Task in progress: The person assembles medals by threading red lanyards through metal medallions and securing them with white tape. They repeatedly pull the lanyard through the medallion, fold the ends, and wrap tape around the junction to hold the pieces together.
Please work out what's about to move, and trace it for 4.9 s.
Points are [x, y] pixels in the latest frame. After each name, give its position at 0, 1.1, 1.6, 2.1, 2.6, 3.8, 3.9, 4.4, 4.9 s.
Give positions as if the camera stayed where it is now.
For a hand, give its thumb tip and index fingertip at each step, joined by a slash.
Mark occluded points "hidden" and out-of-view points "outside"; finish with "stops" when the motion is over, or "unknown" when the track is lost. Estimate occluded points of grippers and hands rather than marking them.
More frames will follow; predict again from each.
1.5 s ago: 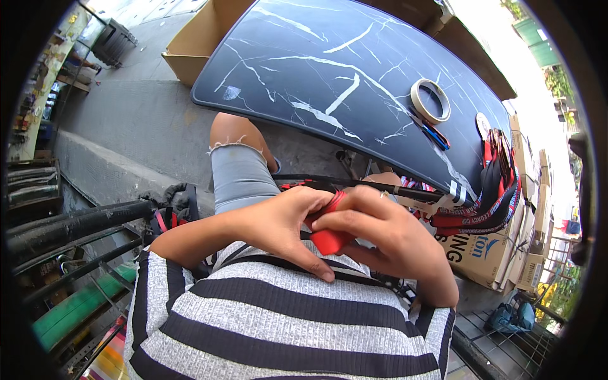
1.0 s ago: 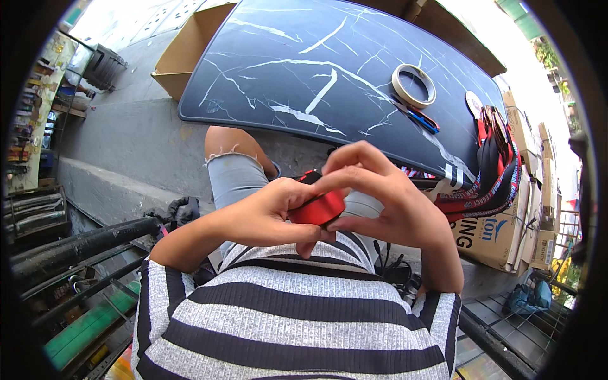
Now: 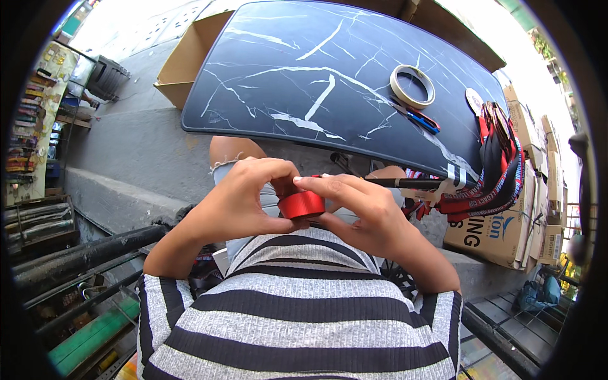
bundle of red and black medal lanyards: [301, 203] [249, 191] [154, 161] [142, 172] [165, 172] [180, 186] [183, 186] [179, 181] [173, 195]
left hand: [301, 223]/[298, 191] [96, 193]/[183, 217] unknown
right hand: [320, 218]/[301, 180] [278, 221]/[290, 154] [277, 174]/[269, 169] [236, 201]/[232, 175] [277, 194]/[279, 175] [264, 183]/[256, 170] [272, 172]/[263, 163] [265, 179]/[260, 164] [257, 200]/[251, 176]

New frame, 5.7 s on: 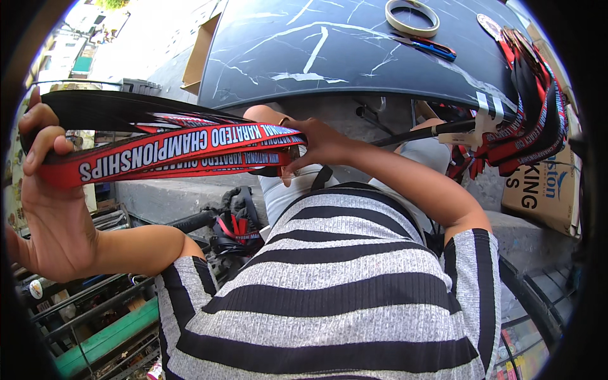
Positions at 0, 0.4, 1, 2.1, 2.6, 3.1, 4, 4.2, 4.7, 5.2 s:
bundle of red and black medal lanyards: [176, 141] [181, 137] [180, 126] [180, 137] [182, 130] [180, 135] [183, 129] [183, 125] [186, 130] [172, 130]
right hand: [288, 169]/[281, 136] [305, 141]/[295, 120] [279, 138]/[268, 110] [287, 148]/[274, 127] [306, 136]/[296, 114] [292, 154]/[289, 133] [318, 147]/[304, 120] [316, 151]/[302, 126] [303, 177]/[301, 153] [281, 181]/[283, 162]

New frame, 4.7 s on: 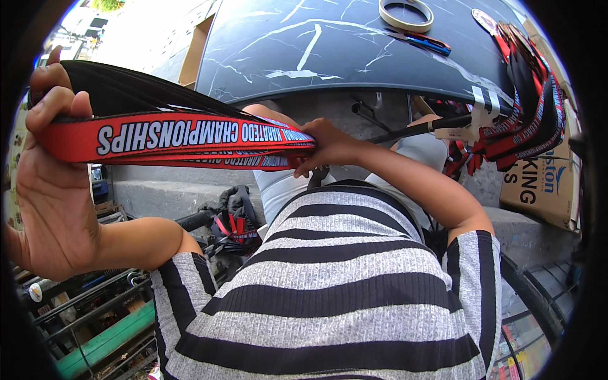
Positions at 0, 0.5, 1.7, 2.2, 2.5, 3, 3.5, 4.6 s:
bundle of red and black medal lanyards: [181, 129] [167, 129] [192, 105] [208, 136] [252, 78] [298, 189] [299, 209] [300, 49]
right hand: [299, 175]/[297, 151] [277, 179]/[279, 160] [309, 147]/[295, 120] [285, 175]/[275, 148] [310, 172]/[294, 134] [333, 165]/[313, 136] [326, 177]/[300, 164] [298, 131]/[292, 121]

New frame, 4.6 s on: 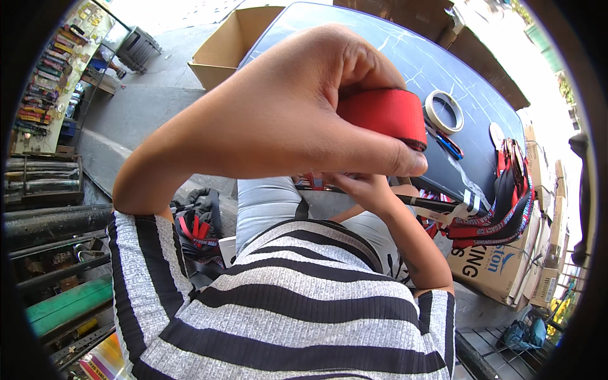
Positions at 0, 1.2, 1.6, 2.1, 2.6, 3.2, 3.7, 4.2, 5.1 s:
bundle of red and black medal lanyards: [380, 123] [346, 190] [364, 193] [328, 197] [327, 201] [330, 194] [373, 182] [401, 157] [333, 211]
left hand: [395, 180]/[394, 124] [331, 207]/[341, 174] [345, 208]/[365, 176] [320, 251]/[332, 220] [321, 261]/[330, 236] [324, 251]/[335, 224] [358, 203]/[378, 165] [410, 178]/[417, 136] [406, 177]/[408, 196]
right hand: [322, 176]/[318, 164] [362, 201]/[368, 147] [377, 212]/[379, 157] [347, 256]/[358, 243] [345, 256]/[348, 243] [354, 247]/[359, 238] [391, 204]/[402, 168] [414, 170]/[433, 117] [413, 198]/[445, 118]

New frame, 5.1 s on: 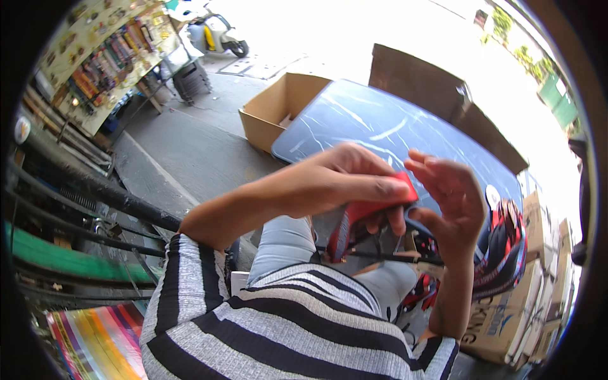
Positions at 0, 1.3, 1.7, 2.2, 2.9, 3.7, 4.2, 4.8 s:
bundle of red and black medal lanyards: [359, 209] [282, 180] [291, 181] [286, 166] [286, 161] [293, 158] [303, 162] [304, 158]
left hand: [399, 185]/[403, 207] [181, 66]/[241, 56] [190, 65]/[250, 50] [205, 61]/[256, 33] [222, 67]/[274, 43] [253, 69]/[286, 49] [284, 85]/[319, 74] [295, 83]/[320, 68]
right hand: [407, 214]/[427, 164] [318, 239]/[323, 224] [331, 236]/[335, 222] [322, 212]/[328, 193] [325, 216]/[327, 202] [332, 223]/[334, 206] [318, 228]/[320, 210] [318, 229]/[322, 211]

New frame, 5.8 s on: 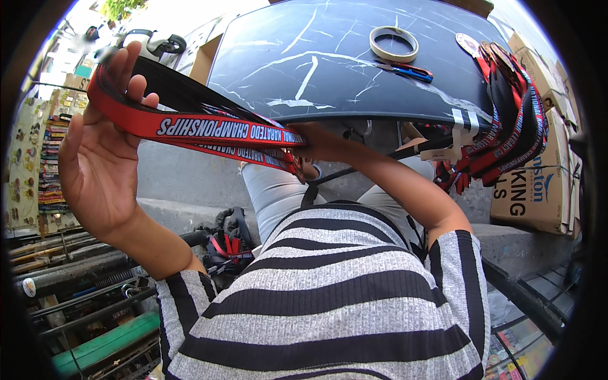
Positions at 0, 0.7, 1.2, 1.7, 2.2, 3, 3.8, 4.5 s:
bundle of red and black medal lanyards: [204, 122] [212, 118] [217, 117] [216, 116] [277, 84] [306, 91] [327, 105] [395, 88]
left hand: [68, 122]/[116, 62] [67, 116]/[117, 43] [72, 109]/[126, 34] [56, 113]/[109, 46] [64, 79]/[144, 9] [153, 38]/[217, 13] [171, 85]/[224, 66] [192, 88]/[286, 70]
right hand: [288, 154]/[280, 134] [300, 163]/[293, 137] [294, 185]/[290, 159] [313, 176]/[299, 155] [333, 168]/[326, 153] [308, 164]/[312, 145] [304, 173]/[304, 158] [325, 172]/[322, 158]

